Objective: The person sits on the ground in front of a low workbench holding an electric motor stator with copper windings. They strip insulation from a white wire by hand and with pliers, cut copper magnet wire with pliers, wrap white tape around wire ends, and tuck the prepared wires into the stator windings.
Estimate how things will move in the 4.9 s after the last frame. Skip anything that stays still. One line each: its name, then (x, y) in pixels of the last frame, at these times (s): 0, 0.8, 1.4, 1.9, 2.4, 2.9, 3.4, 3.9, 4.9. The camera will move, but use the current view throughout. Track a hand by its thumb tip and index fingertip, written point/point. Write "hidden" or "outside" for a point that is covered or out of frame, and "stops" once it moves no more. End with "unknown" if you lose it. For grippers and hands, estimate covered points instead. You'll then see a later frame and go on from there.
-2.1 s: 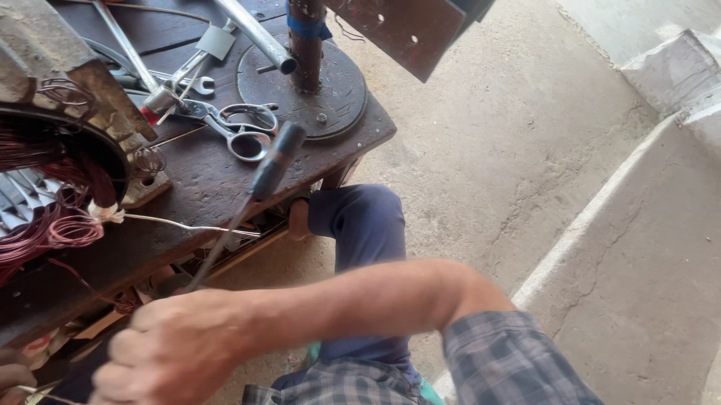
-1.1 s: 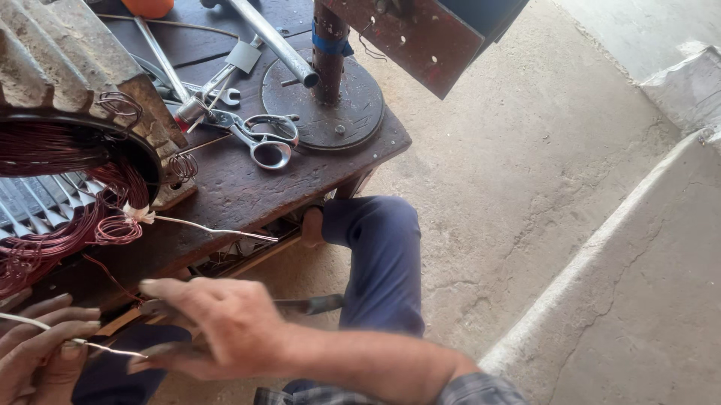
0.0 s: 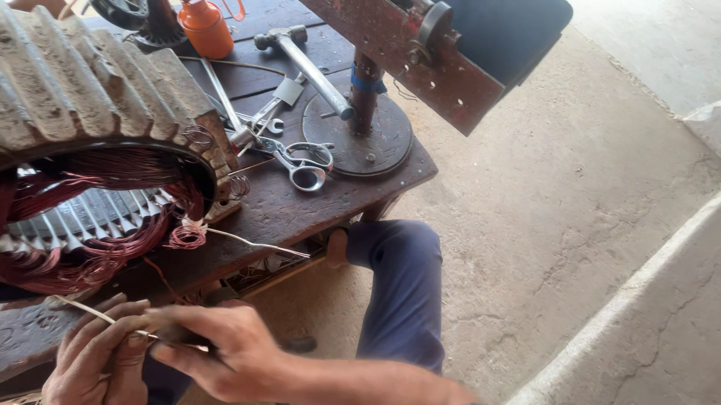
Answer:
flat steel scraper blade with black handle: (248, 345) hidden hidden (250, 341) (250, 291) (296, 270) (287, 291) hidden hidden
long white-sleeved copper lead wire: (118, 324) (118, 328) (118, 333) (119, 332) (110, 334) (116, 335) (79, 310) (111, 307) (120, 314)
left hand: (142, 326)/(137, 322) (142, 328)/(140, 317) (135, 338)/(134, 325) (137, 338)/(136, 324) (122, 353)/(123, 332) (120, 355)/(120, 339) (122, 348)/(126, 333) (109, 322)/(138, 298) (139, 325)/(145, 317)
right hand: (159, 353)/(157, 315) (217, 342)/(216, 297) (205, 350)/(196, 301) (138, 360)/(127, 316) (137, 367)/(104, 315) (206, 332)/(206, 304) (165, 351)/(164, 342) (216, 351)/(195, 325) (210, 356)/(211, 322)

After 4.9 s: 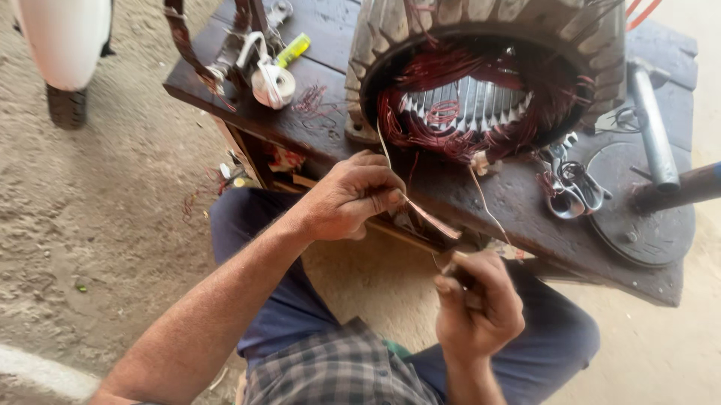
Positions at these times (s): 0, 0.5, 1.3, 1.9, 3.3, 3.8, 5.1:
flat steel scraper blade with black handle: hidden (417, 293) (439, 303) hidden (516, 331) (663, 288) (639, 208)
long white-sleeved copper lead wire: (394, 180) (405, 182) (401, 181) (385, 187) (313, 165) (330, 190) (332, 193)
left hand: (400, 199)/(399, 196) (414, 201)/(413, 192) (418, 202)/(416, 193) (384, 210)/(394, 204) (245, 183)/(259, 177) (276, 244)/(288, 245) (340, 271)/(345, 266)
right hand: (433, 267)/(458, 247) (440, 221)/(440, 210) (504, 245)/(488, 237) (383, 223)/(396, 194) (406, 345)/(416, 316) (577, 223)/(572, 208) (631, 278)/(622, 257)

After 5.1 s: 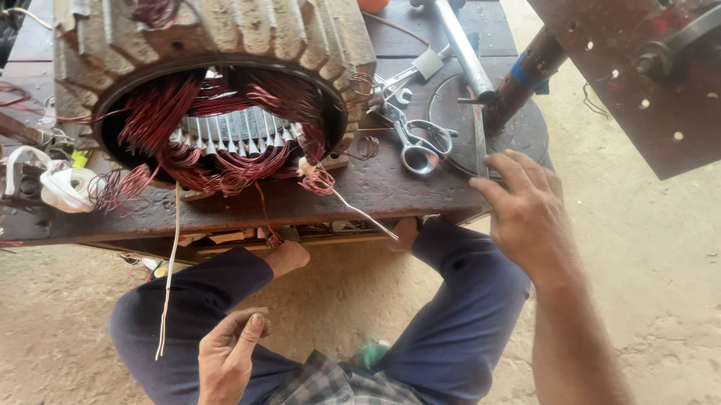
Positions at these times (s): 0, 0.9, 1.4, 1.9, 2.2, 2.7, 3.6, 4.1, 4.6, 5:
large silver scissors: (408, 135) (408, 135) (403, 137) (422, 189) (436, 216) (438, 255) (417, 254) (410, 255) (460, 211) (419, 138)
short cut piece of white sleeving: hidden hidden hidden hidden hidden hidden (374, 182) (372, 178) (394, 251) (326, 294)
length of white insulating sleeving: hidden hidden hidden hidden hidden hidden (382, 130) (382, 135) (375, 168) (375, 168)
left hand: (258, 321)/(265, 311) (279, 318)/(285, 317) (304, 322)/(304, 319) (404, 151)/(417, 130) (404, 111)/(402, 108) (395, 109)/(391, 108) (358, 178)/(365, 176) (348, 178)/(360, 172) (394, 256)/(390, 237) (324, 283)/(331, 277)
right hand: (493, 198)/(477, 184) (386, 91)/(382, 84) (404, 158)/(410, 140) (424, 234)/(424, 200) (440, 267)/(446, 235) (443, 304)/(444, 282) (446, 293)/(407, 297) (433, 290)/(408, 302) (451, 247)/(449, 248) (429, 176)/(435, 158)

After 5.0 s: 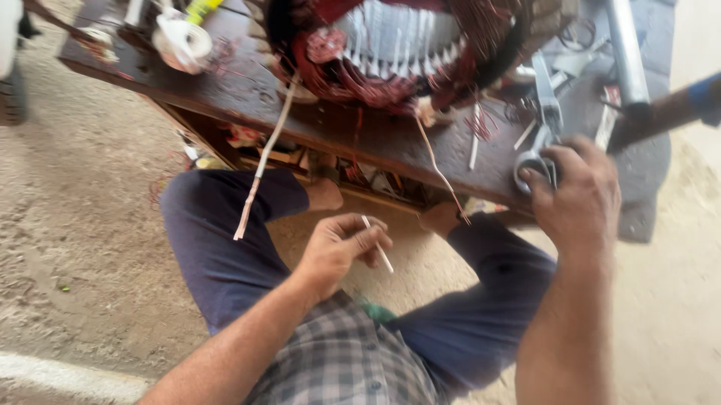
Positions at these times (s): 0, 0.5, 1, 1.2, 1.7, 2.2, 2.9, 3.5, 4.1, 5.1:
long white-sleeved copper lead wire: (265, 158) (265, 158) (265, 158) (265, 158) (265, 158) (265, 158) (265, 158) (265, 158) (265, 158) (302, 162)
short white-sleeved copper lead wire: (437, 171) (437, 171) (438, 171) (434, 170) (438, 178) (436, 178) (434, 179) (432, 178) (429, 167) (422, 167)
short cut piece of white sleeving: (377, 244) (426, 227) (457, 246) (460, 258) (451, 259) (448, 254) (452, 255) (450, 251) (438, 219) (420, 156)
left hand: (381, 233)/(387, 230) (435, 223)/(439, 227) (451, 174)/(450, 188) (451, 168)/(456, 173) (448, 181)/(456, 184) (448, 182)/(452, 185) (446, 181)/(448, 184) (443, 181)/(447, 184) (436, 174)/(442, 180) (293, 162)/(312, 161)
right hand: (535, 167)/(552, 151) (426, 249)/(434, 237) (452, 264)/(459, 262) (453, 274)/(458, 272) (447, 279)/(448, 275) (447, 274)/(447, 272) (450, 272)/(453, 270) (448, 266)/(452, 264) (431, 238)/(440, 235) (426, 172)/(414, 165)

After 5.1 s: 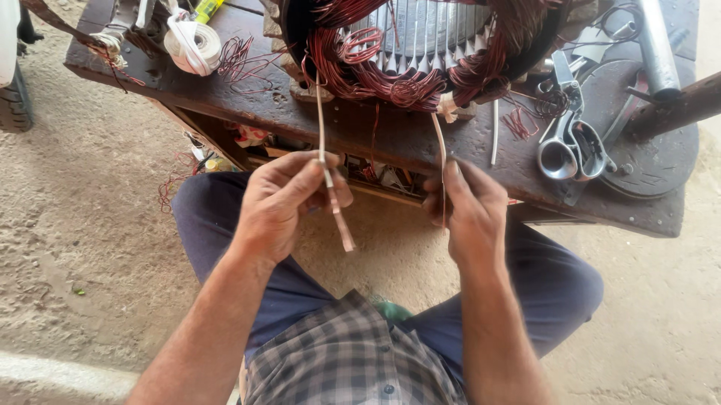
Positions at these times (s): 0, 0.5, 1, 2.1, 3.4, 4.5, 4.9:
long white-sleeved copper lead wire: (323, 163) (343, 156) (352, 150) (340, 139) (337, 142) stops
short white-sleeved copper lead wire: (443, 163) (394, 165) (397, 161) (391, 157) (386, 154) stops
short cut piece of white sleeving: (442, 152) (401, 155) (405, 150) (400, 146) (395, 143) stops
left hand: (313, 163)/(331, 161) (348, 161)/(361, 169) (365, 160)/(375, 150) (360, 154)/(363, 155) (365, 159)/(379, 169) (365, 159)/(374, 159) (363, 162)/(375, 165)
right hand: (448, 169)/(434, 162) (361, 206)/(359, 194) (371, 203)/(362, 187) (390, 184)/(358, 177) (393, 186)/(362, 186) (367, 184)/(375, 174) (365, 183)/(372, 179)

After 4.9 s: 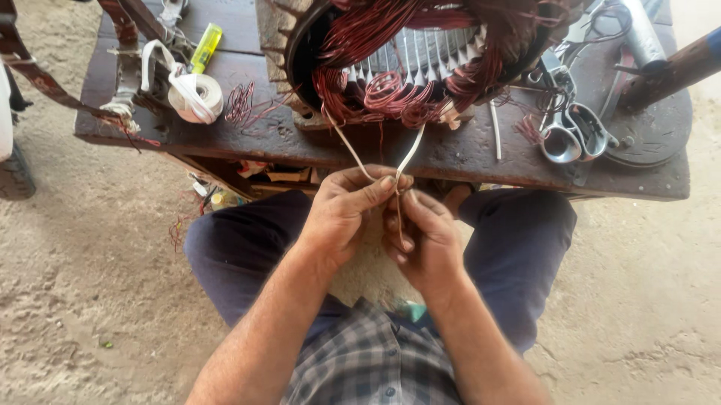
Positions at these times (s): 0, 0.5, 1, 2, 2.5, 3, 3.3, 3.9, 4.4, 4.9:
left hand: (387, 179)/(398, 179) (389, 180)/(396, 174) (391, 174)/(400, 170) (391, 174)/(399, 169) (390, 172)/(399, 169) (391, 175)/(399, 172) (390, 174)/(398, 169) (376, 184)/(386, 188) stops
right hand: (392, 198)/(396, 193) (399, 198)/(409, 194) (419, 201)/(429, 188) (412, 197)/(427, 187) (401, 206)/(411, 189) (405, 200)/(406, 197) (407, 207)/(426, 196) (416, 228)/(418, 231) (556, 131)/(577, 120) (530, 23)/(539, 8)

